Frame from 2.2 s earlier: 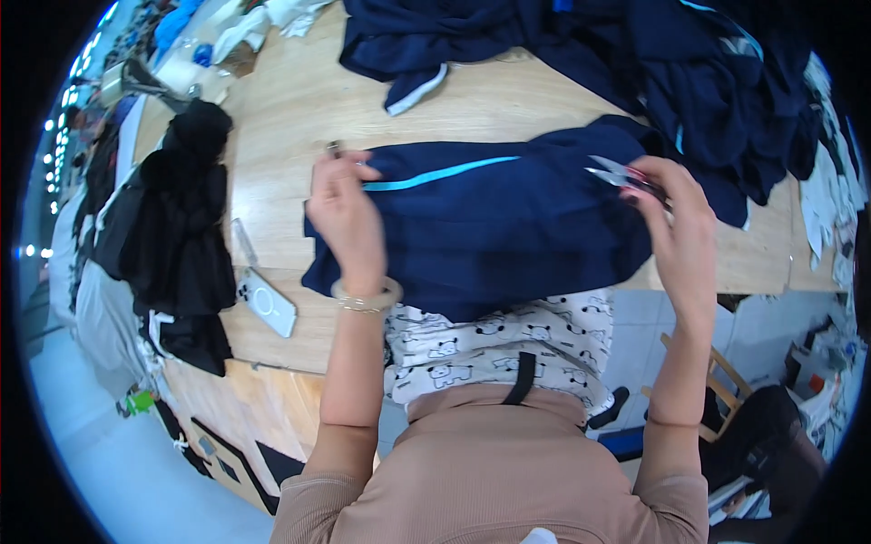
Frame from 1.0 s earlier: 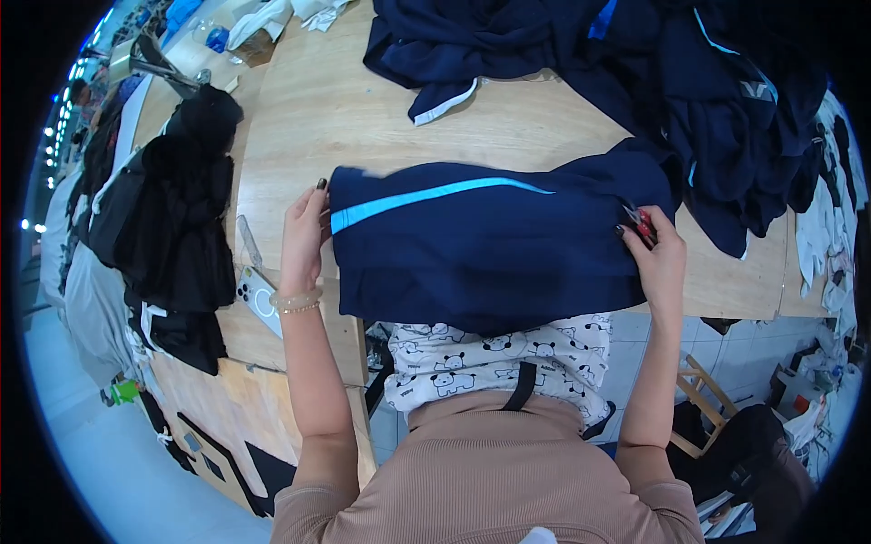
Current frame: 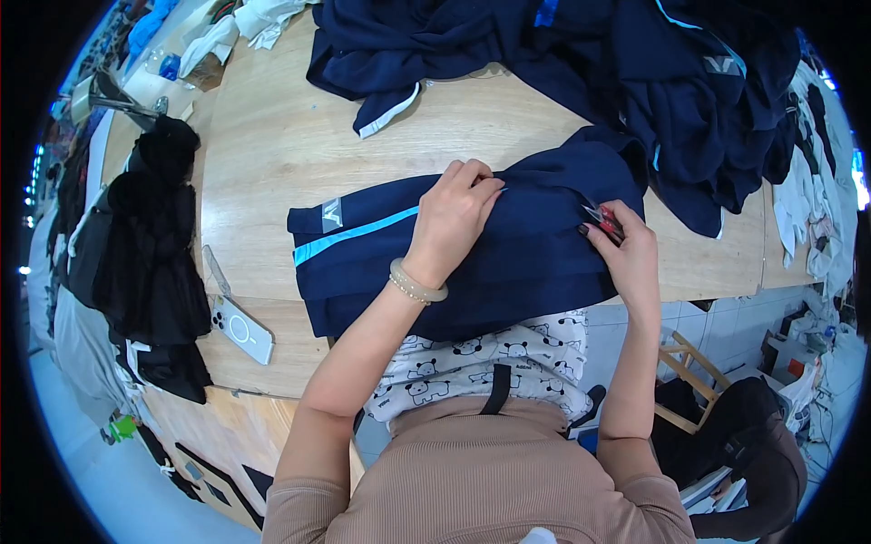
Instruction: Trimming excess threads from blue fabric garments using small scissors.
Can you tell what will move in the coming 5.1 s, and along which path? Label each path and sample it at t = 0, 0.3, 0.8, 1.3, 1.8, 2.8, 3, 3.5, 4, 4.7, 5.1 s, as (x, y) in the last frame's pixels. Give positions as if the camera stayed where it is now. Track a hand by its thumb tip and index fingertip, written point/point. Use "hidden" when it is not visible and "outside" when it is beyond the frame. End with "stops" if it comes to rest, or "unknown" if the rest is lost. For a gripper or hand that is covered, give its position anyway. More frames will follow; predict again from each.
navy garment with light blue stripe: (479, 248) (485, 247) (490, 246) (490, 246) (469, 248) (427, 255) (424, 262) (453, 270) (485, 247) (474, 254) (464, 269)
small red thread snips: (606, 222) (606, 221) (587, 179) (547, 181) (573, 172) (557, 180) (545, 189) (456, 175) (598, 111) (508, 181) (456, 206)
left hand: (496, 194)/(497, 186) (478, 176)/(480, 169) (489, 168)/(490, 161) (493, 164)/(491, 154) (364, 157)/(383, 146) (263, 216)/(274, 216) (271, 215)/(281, 217) (367, 249)/(364, 183) (409, 257)/(421, 237) (326, 241)/(362, 214) (331, 240)/(383, 199)
right hand: (591, 230)/(601, 213) (592, 231)/(602, 216) (584, 191)/(599, 176) (544, 191)/(562, 177) (565, 184)/(576, 169) (537, 186)/(549, 193) (533, 180)/(530, 185) (407, 193)/(410, 189) (543, 103)/(541, 115) (495, 204)/(517, 161) (449, 228)/(465, 189)

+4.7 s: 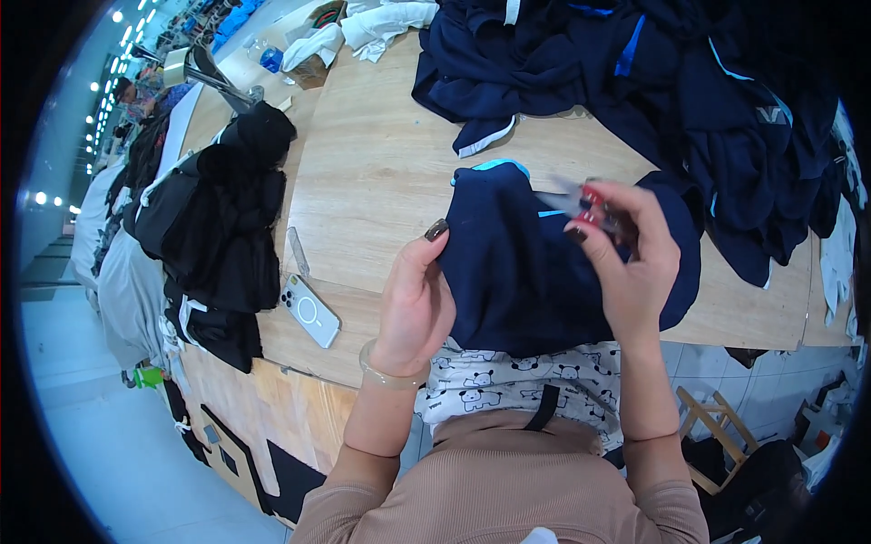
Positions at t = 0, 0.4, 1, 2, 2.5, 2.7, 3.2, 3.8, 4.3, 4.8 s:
navy garment with light blue stripe: (551, 265) (543, 273) (542, 272) (538, 267) stops
small red thread snips: (585, 207) (543, 220) (543, 214) (552, 218) (544, 212) (542, 211) (539, 213) stops
left hand: (427, 235)/(461, 218) (435, 232)/(485, 206) (433, 233)/(480, 206) (417, 230)/(424, 228) (418, 233)/(426, 222) (417, 234)/(424, 223) (413, 235)/(421, 221) (411, 238)/(420, 217) (408, 238)/(419, 217) (402, 242)/(427, 205)
right hand: (573, 225)/(594, 191) (535, 238)/(552, 207) (539, 233)/(555, 203) (542, 236)/(560, 204) (537, 231)/(556, 200) (536, 231)/(554, 200) (534, 231)/(553, 200) (530, 230)/(552, 199) (531, 235)/(547, 202) (527, 230)/(545, 199)

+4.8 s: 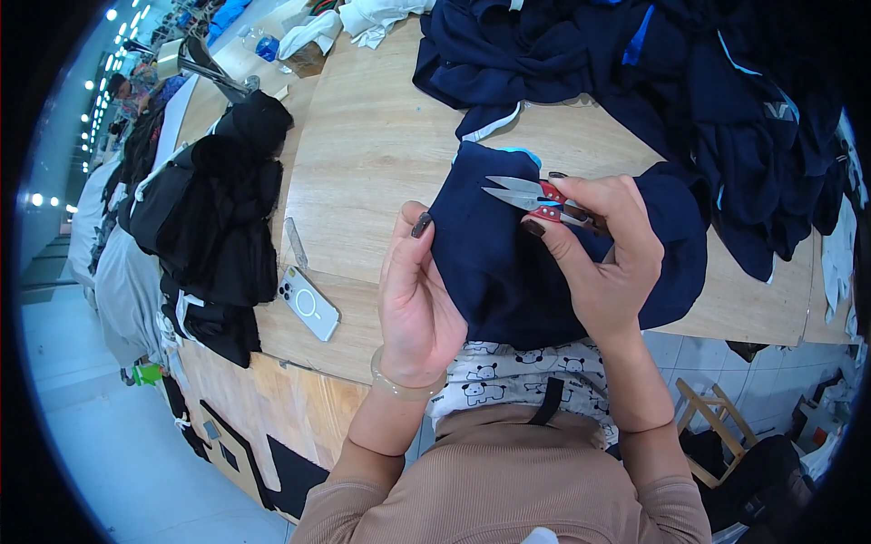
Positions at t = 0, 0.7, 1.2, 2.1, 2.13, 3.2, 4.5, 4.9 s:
small red thread snips: (544, 201) (555, 199) (546, 206) (546, 201) (546, 201) (573, 192) (561, 204) (549, 208)
left hand: (406, 232)/(432, 193) (407, 228)/(427, 195) (404, 230)/(427, 197) (407, 229)/(430, 195) (407, 229)/(430, 195) (416, 225)/(420, 210) stops
right hand: (538, 220)/(557, 189) (538, 222)/(561, 185) (540, 225)/(562, 192) (539, 223)/(564, 187) (539, 222)/(564, 185) (559, 211)/(586, 176) (548, 221)/(569, 195) (539, 225)/(558, 195)

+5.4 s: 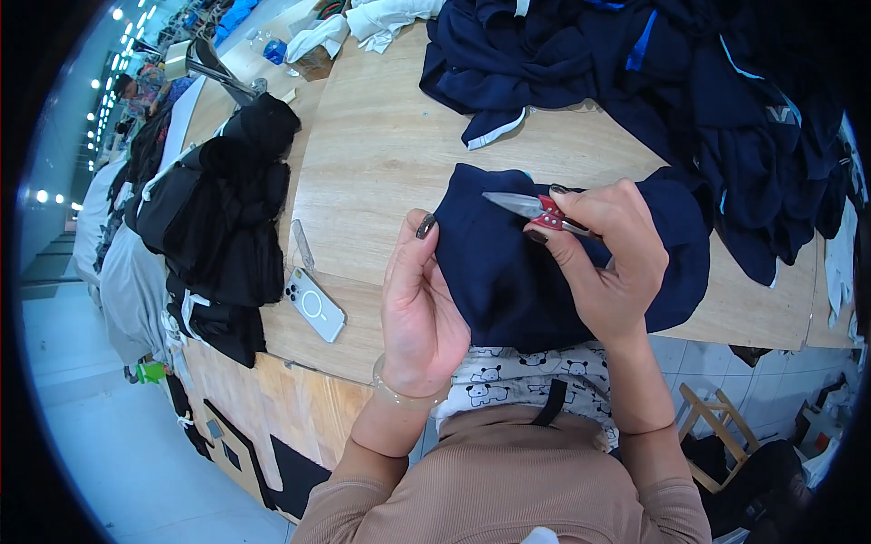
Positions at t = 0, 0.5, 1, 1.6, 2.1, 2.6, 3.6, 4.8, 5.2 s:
navy garment with light blue stripe: (547, 267) (544, 272) (555, 265) (559, 266) (554, 268) (562, 262) (596, 260) (591, 282) (592, 277)
small red thread snips: (544, 212) (544, 179) (582, 200) (567, 203) (555, 215) (631, 175) (777, 175) (629, 262) (642, 219)
left hand: (425, 228)/(433, 217) (423, 234)/(448, 200) (439, 225)/(445, 222) (442, 230)/(448, 221) (439, 228)/(444, 223) (438, 228)/(447, 220) (502, 242)/(498, 240) (525, 207)/(551, 213) (525, 208)/(539, 206)
right hand: (538, 231)/(558, 202) (511, 184)/(528, 153) (534, 208)/(528, 168) (555, 193)/(548, 162) (550, 195)/(541, 171) (593, 164)/(590, 133) (749, 165)/(737, 166) (572, 245)/(581, 203) (602, 201)/(608, 189)

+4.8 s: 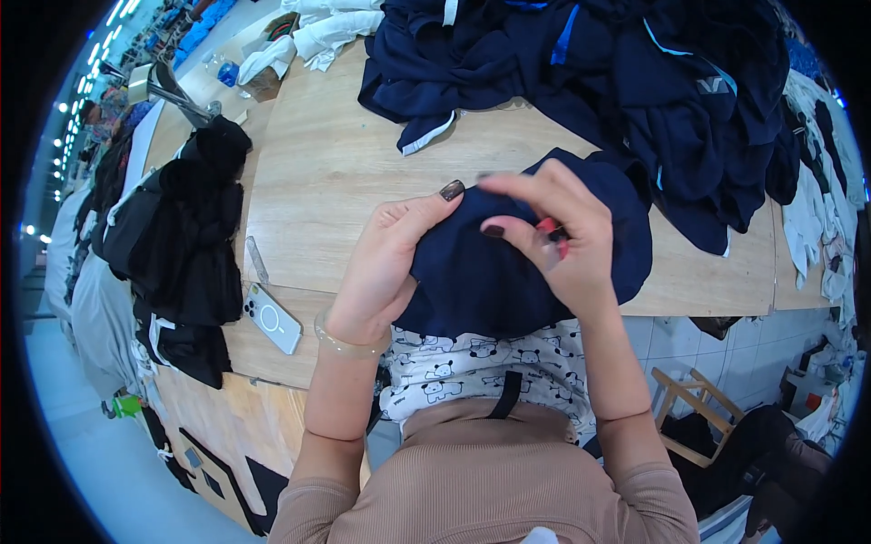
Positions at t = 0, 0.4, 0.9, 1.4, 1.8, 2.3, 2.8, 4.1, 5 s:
navy garment with light blue stripe: (517, 261) (518, 257) (512, 259) (496, 252) (485, 242) (501, 216) (515, 213) (543, 253) (529, 253)
small red thread snips: (551, 237) (561, 195) (552, 137) (463, 168) (543, 134) (643, 100) (673, 105) (680, 250) (633, 257)
left hand: (445, 197)/(471, 201) (446, 198)/(461, 196) (375, 203)/(384, 205) (332, 207)/(341, 212) (311, 214)/(317, 213) (306, 195)/(315, 195) (306, 191)/(312, 196) (433, 248)/(436, 232) (413, 262)/(398, 225)
right hand: (494, 228)/(495, 186) (519, 183)/(524, 171) (526, 167)/(512, 185) (465, 199)/(427, 195) (529, 158)/(533, 164) (600, 117)/(594, 124) (625, 123)/(619, 129) (660, 238)/(661, 229) (624, 247)/(631, 236)

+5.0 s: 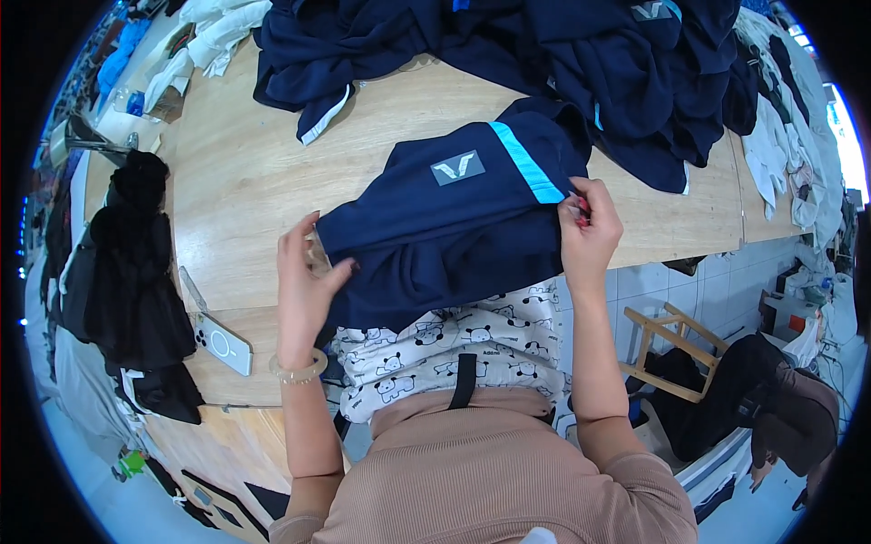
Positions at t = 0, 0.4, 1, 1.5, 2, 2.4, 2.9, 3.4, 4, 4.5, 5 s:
navy garment with light blue stripe: (456, 224) (456, 216) (463, 213) (466, 216) (459, 215) (459, 214) (452, 212) (442, 218) (431, 217) (440, 206) (438, 205)
small red thread snips: (580, 209) (531, 247) (538, 262) (542, 245) (535, 230) (517, 230) (564, 241) (572, 218) (459, 233) (428, 240) (419, 239)
left hand: (337, 257)/(312, 222) (478, 256)/(490, 241) (447, 223)/(466, 224) (445, 228)/(469, 238) (432, 226)/(462, 228) (438, 227)/(468, 237) (424, 223)/(439, 227) (298, 239)/(321, 215) (324, 249)/(338, 247) (331, 252)/(343, 232) (332, 252)/(346, 231)
right hand: (567, 200)/(573, 187) (534, 228)/(525, 195) (516, 239)/(511, 217) (504, 218)/(506, 209) (522, 244)/(544, 220) (504, 244)/(525, 220) (538, 230)/(543, 215) (562, 221)/(565, 210) (443, 252)/(458, 217) (419, 258)/(433, 230) (412, 256)/(423, 226)

